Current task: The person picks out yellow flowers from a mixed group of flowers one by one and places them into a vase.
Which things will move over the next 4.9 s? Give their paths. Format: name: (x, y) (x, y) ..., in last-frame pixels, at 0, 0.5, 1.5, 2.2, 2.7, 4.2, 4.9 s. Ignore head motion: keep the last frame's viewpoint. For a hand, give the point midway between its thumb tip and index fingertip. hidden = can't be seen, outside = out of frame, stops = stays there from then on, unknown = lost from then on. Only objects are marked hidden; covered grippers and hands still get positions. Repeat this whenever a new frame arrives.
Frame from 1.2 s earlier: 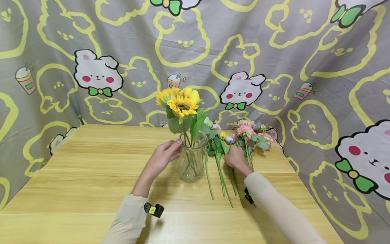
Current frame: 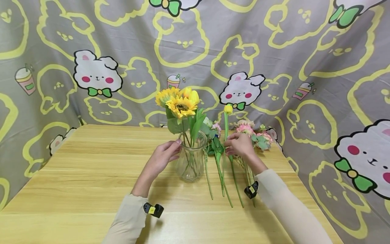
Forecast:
yellow tulip: (227, 132) (232, 128) (244, 106) (230, 104) (210, 111) (194, 122) (193, 125)
right hand: (226, 142) (228, 135) (237, 110) (223, 113) (207, 124) (194, 137) (197, 132)

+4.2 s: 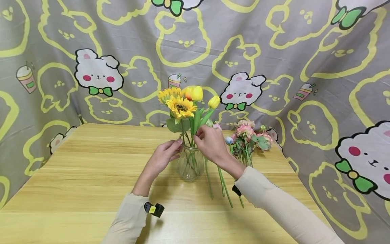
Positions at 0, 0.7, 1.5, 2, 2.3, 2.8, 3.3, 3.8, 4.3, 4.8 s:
clear glass vase: (191, 160) (191, 160) (191, 160) (191, 159) (191, 159) (191, 157) (191, 150) stops
right hand: (195, 136) (198, 132) (204, 136) (201, 138) (201, 137) (200, 137) (202, 137) (203, 137) (200, 143) unknown

